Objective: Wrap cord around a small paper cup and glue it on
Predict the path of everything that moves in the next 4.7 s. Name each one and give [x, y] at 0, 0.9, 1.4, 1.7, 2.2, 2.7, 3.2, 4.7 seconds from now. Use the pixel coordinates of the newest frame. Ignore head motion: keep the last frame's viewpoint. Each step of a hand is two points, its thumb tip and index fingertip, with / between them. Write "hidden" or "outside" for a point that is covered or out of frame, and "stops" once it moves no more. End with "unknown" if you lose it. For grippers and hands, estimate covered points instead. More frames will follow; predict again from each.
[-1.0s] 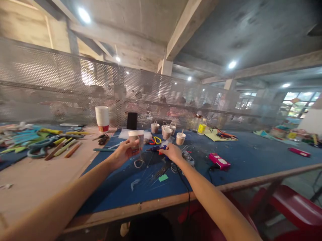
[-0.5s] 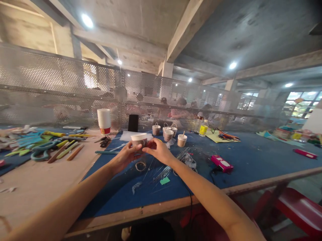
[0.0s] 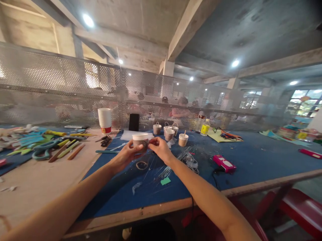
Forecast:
left hand: [144, 145]/[144, 140] [145, 146]/[147, 141] [145, 146]/[147, 140] [144, 147]/[147, 141] [145, 147]/[148, 140] [145, 146]/[149, 142] [148, 150]/[149, 144] [144, 146]/[148, 144]

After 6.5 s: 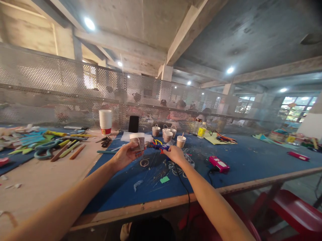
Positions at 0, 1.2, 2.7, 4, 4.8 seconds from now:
right hand: [163, 150]/[168, 154] [154, 148]/[155, 150] [153, 150]/[155, 152] [155, 148]/[155, 147] [156, 148]/[156, 146]

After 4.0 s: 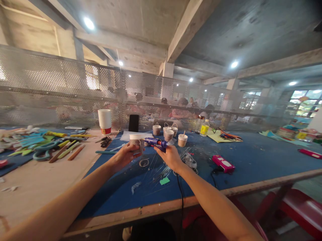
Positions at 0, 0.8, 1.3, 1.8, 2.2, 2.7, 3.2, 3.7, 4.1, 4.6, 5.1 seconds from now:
blue hot glue gun: [158, 143] [158, 143] [158, 143] [158, 143] [161, 139] [165, 140] [162, 151] hidden hidden hidden hidden
right hand: [154, 148]/[155, 147] [155, 148]/[155, 146] [155, 147]/[156, 146] [156, 147]/[156, 147] [157, 144]/[159, 150] [164, 141]/[166, 147] [160, 152]/[167, 157] [145, 150]/[148, 150] [143, 149]/[146, 149] [147, 144]/[148, 146] [150, 141]/[151, 143]

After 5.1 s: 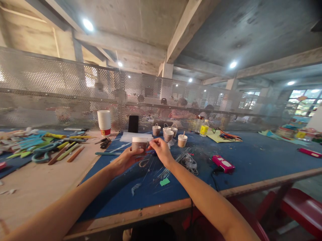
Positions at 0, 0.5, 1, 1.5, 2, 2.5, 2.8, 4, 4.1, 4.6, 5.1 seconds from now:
right hand: [150, 142]/[151, 144] [151, 142]/[151, 143] [150, 142]/[152, 144] [150, 143]/[152, 145] [149, 143]/[151, 145] [148, 143]/[150, 146] [149, 143]/[151, 144] [147, 145]/[149, 146] [146, 146]/[148, 147] [138, 160]/[139, 158] [160, 156]/[168, 159]

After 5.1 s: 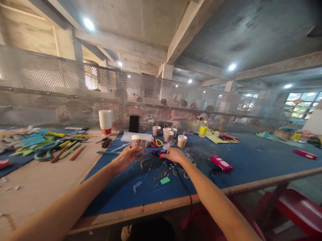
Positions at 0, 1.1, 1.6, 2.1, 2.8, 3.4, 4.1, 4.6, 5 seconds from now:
blue hot glue gun: [160, 153] [161, 140] stops
right hand: [160, 155]/[168, 158] [157, 144]/[157, 149] [154, 149]/[156, 150] [155, 148]/[155, 146] [155, 147]/[156, 146] [156, 147]/[156, 144] stops

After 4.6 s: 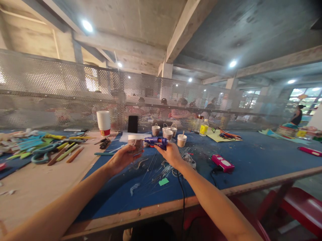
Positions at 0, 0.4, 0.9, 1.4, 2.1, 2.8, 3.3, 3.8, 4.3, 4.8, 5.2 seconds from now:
blue hot glue gun: [158, 142] [158, 142] [163, 137] [159, 150] hidden hidden [154, 153] stops
right hand: [155, 146]/[156, 143] [155, 146]/[157, 144] [161, 140]/[163, 144] [157, 153]/[164, 157] [137, 151]/[141, 150] [145, 147]/[146, 146] [147, 142]/[149, 143] stops

